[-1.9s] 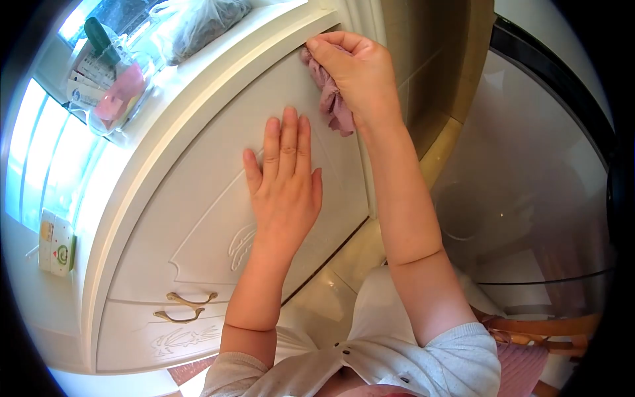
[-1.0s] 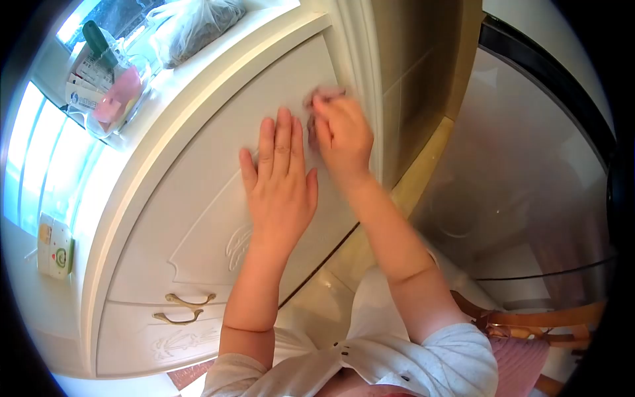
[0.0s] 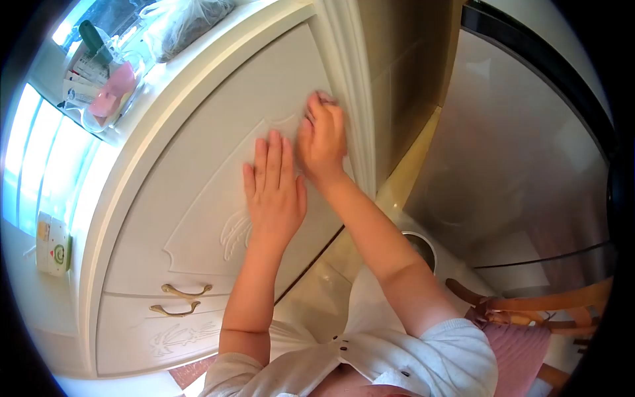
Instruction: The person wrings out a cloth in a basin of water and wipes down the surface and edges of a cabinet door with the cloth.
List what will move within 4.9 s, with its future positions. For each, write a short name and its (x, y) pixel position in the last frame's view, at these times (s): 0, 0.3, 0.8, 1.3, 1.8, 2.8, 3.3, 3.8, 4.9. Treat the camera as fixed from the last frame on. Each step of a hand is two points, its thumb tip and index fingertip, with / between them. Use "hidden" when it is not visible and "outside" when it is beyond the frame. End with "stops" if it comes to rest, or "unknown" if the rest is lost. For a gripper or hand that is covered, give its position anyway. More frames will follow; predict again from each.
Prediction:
pink cloth: (319, 103) (336, 102) (293, 122) (286, 123) (291, 160) (264, 211) (247, 209) (269, 205) (342, 147)
left hand: (297, 179)/(284, 139) (292, 195)/(283, 160) (287, 226)/(284, 203) (272, 244)/(267, 224) (266, 253)/(268, 233) (246, 266)/(252, 259) (242, 269)/(245, 262) (240, 269)/(244, 262) (293, 217)/(298, 194)
right hand: (306, 119)/(312, 96) (324, 118)/(330, 96) (281, 144)/(275, 121) (274, 139)/(264, 129) (280, 175)/(275, 163) (251, 221)/(246, 218) (244, 220)/(232, 221) (264, 213)/(256, 210) (333, 157)/(340, 138)

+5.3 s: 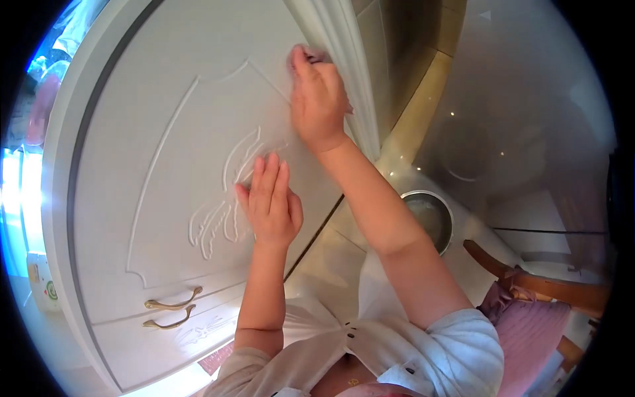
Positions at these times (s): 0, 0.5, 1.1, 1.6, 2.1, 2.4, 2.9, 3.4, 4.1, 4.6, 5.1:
pink cloth: (311, 59) (282, 40) outside hidden hidden hidden hidden outside (311, 52) (333, 110) (363, 112)
left hand: (278, 190)/(282, 160) (276, 191)/(280, 162) (277, 190)/(276, 159) (271, 174)/(277, 140) (271, 177)/(277, 146) (272, 177)/(277, 150) (274, 182)/(281, 155) (277, 177)/(285, 158) (282, 192)/(291, 169) (272, 234)/(283, 221) (273, 227)/(286, 214)
right hand: (303, 78)/(304, 52) (277, 66)/(264, 39) (305, 21)/outside unknown

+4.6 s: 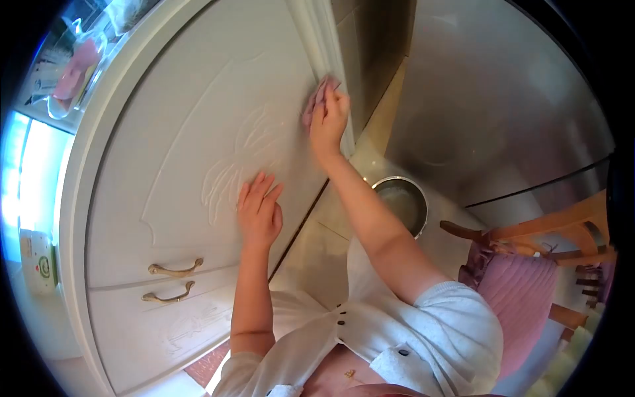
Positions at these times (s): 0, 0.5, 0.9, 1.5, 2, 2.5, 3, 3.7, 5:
pink cloth: (317, 97) (339, 104) (328, 36) (337, 88) (318, 99) (333, 131) (327, 126) (315, 140) (283, 142)
right hand: (313, 105)/(317, 82) (330, 112)/(342, 96) (305, 52)/(330, 26) (321, 98)/(338, 83) (305, 108)/(318, 92) (328, 135)/(333, 123) (324, 136)/(322, 129) (316, 146)/(314, 138) (285, 152)/(280, 137)

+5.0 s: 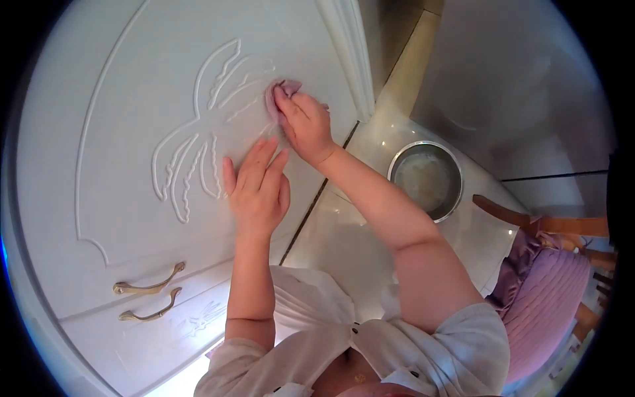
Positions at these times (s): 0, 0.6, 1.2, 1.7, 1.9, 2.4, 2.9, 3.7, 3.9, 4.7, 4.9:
pink cloth: (281, 96) (261, 150) (275, 171) (216, 183) (228, 209) (212, 224) (191, 239) (155, 256) (209, 235) (287, 179) (277, 171)
left hand: (271, 172)/(283, 153) (267, 204)/(262, 179) (262, 221)/(264, 205) (255, 245)/(257, 237) (242, 248)/(242, 244) (235, 261)/(231, 257) (228, 267)/(224, 262) (220, 274)/(209, 275) (226, 266)/(211, 264) (264, 220)/(248, 200) (266, 216)/(251, 194)
right hand: (285, 110)/(274, 90) (272, 157)/(255, 144) (272, 184)/(267, 174) (224, 191)/(202, 177) (237, 215)/(216, 211) (222, 232)/(200, 235) (197, 249)/(183, 246) (168, 262)/(143, 261) (213, 246)/(202, 245) (289, 178)/(283, 166) (280, 172)/(273, 164)

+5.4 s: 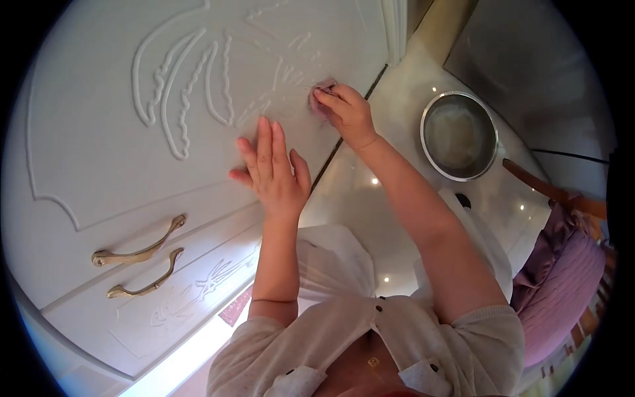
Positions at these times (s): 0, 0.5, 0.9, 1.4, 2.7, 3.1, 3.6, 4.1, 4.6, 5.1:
pink cloth: (322, 99) (321, 99) (344, 140) (336, 148) (446, 125) (445, 137) (447, 128) (448, 134) (455, 128) (468, 122)
left hand: (288, 153)/(272, 124) (288, 156)/(274, 126) (323, 142)/(314, 115) (312, 143)/(305, 134) (438, 127)/(429, 108) (445, 142)/(443, 131) (439, 119)/(447, 123) (442, 128)/(445, 130) (443, 120)/(455, 125) (459, 114)/(458, 126)
right hand: (321, 99)/(314, 95) (327, 101)/(313, 94) (313, 123)/(299, 116) (322, 149)/(318, 128) (452, 104)/(437, 104) (449, 137)/(451, 132) (444, 126)/(445, 127) (457, 129)/(458, 133) (449, 123)/(448, 121) (476, 114)/(472, 111)

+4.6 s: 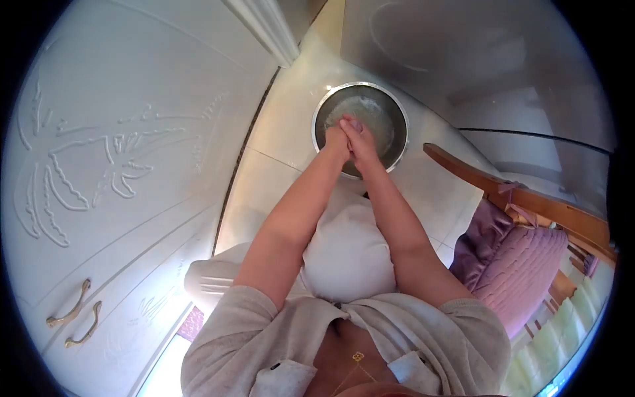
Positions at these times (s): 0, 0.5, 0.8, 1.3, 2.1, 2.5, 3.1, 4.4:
pink cloth: (352, 124) (366, 115) (366, 116) (369, 128) (376, 118) (353, 117) (278, 127) (155, 155)
left hand: (340, 117)/(354, 120) (353, 110)/(356, 121) (356, 112)/(356, 126) (361, 118)/(356, 127) (362, 141)/(357, 131) (353, 111)/(358, 110) (255, 116)/(251, 114) (170, 185)/(141, 161)
right hand: (341, 122)/(344, 118) (374, 106)/(370, 103) (375, 103)/(367, 110) (378, 94)/(367, 105) (387, 95)/(383, 90) (341, 136)/(337, 95) (276, 123)/(274, 103) (163, 152)/(149, 150)

